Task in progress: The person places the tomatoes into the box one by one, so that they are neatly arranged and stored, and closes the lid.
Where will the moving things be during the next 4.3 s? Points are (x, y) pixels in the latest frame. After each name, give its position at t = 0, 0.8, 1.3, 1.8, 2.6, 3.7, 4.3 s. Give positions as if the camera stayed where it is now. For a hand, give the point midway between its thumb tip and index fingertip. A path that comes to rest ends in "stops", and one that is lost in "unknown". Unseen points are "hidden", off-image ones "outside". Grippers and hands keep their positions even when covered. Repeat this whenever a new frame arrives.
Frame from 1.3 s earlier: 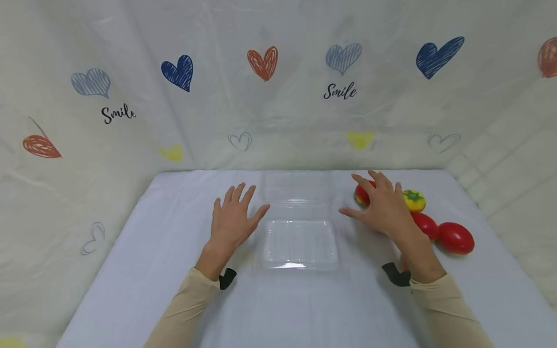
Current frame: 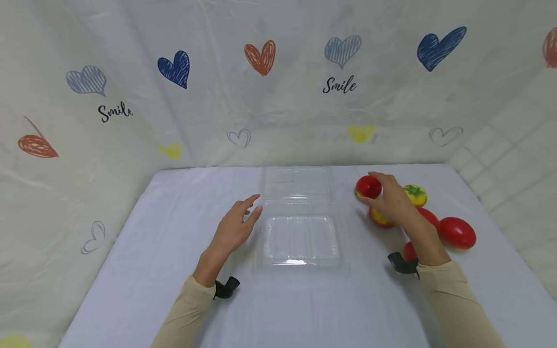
red and yellow tomato: (368, 189) (367, 189) (365, 189) (365, 183) (352, 184) (339, 187) (333, 193)
left hand: (268, 202) (267, 210) (268, 213) stops
right hand: (374, 187) (374, 190) (371, 189) (372, 182) (357, 180) (343, 185) (337, 190)

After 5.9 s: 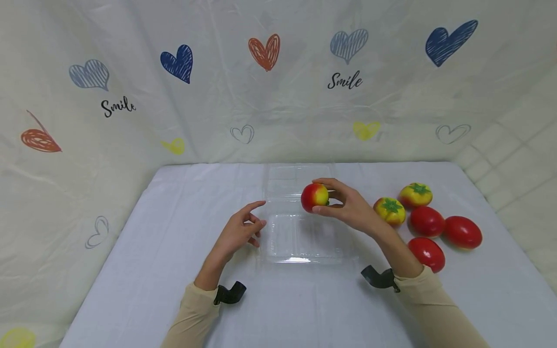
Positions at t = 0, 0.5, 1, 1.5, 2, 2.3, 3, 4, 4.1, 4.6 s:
red and yellow tomato: (315, 198) (313, 201) (307, 204) (303, 204) (294, 208) (290, 211) (283, 215) (278, 217) stops
right hand: (322, 196) (318, 197) (312, 202) (310, 202) (301, 207) (298, 208) (290, 214) (286, 216) stops

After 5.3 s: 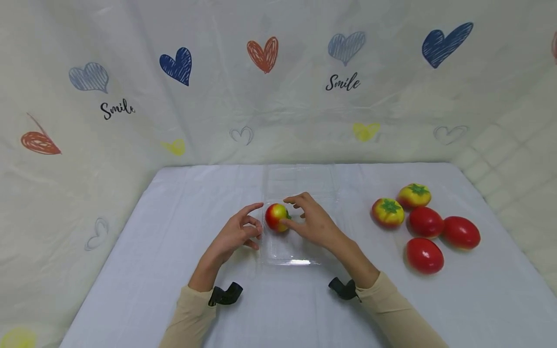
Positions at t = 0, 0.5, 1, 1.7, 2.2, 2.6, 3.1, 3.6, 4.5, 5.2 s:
right hand: (290, 213) (303, 206) (320, 200) (350, 191) (369, 190) (380, 191) (396, 196) (410, 199) (427, 207) (420, 219)

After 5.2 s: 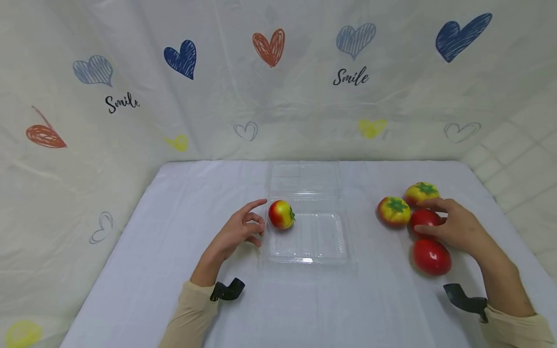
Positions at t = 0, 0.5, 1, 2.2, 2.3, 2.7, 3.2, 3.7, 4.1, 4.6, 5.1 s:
red and yellow tomato: (426, 222) (425, 222) (420, 218) (398, 205) (394, 205) (380, 206) (367, 208) (361, 208) (355, 209) (343, 214) (333, 217)
right hand: (428, 219) (423, 225) (425, 214) (403, 203) (400, 204) (386, 204) (374, 203) (365, 204) (359, 208) (348, 214) (340, 215)

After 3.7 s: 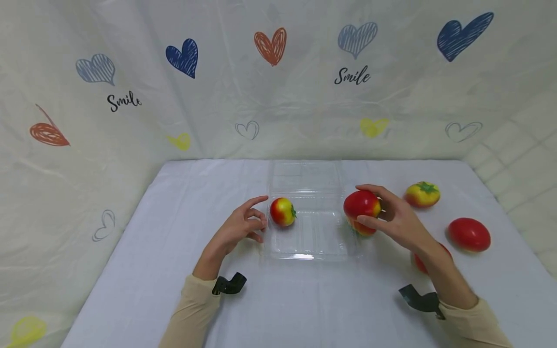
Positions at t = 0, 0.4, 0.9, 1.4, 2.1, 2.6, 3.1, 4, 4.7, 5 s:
red and yellow tomato: (362, 206) (356, 208) (344, 213) (334, 215) (323, 218) (314, 223) (307, 228) (297, 234) (290, 238) (288, 238)
right hand: (366, 203) (360, 207) (349, 213) (341, 214) (332, 218) (324, 224) (316, 227) (305, 234) (298, 237) (296, 237)

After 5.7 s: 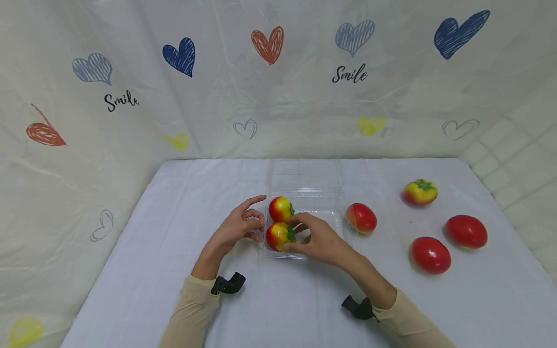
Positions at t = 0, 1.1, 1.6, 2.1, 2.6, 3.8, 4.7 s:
right hand: (291, 237) (299, 231) (321, 217) (340, 208) (358, 204) (367, 214) (370, 213)

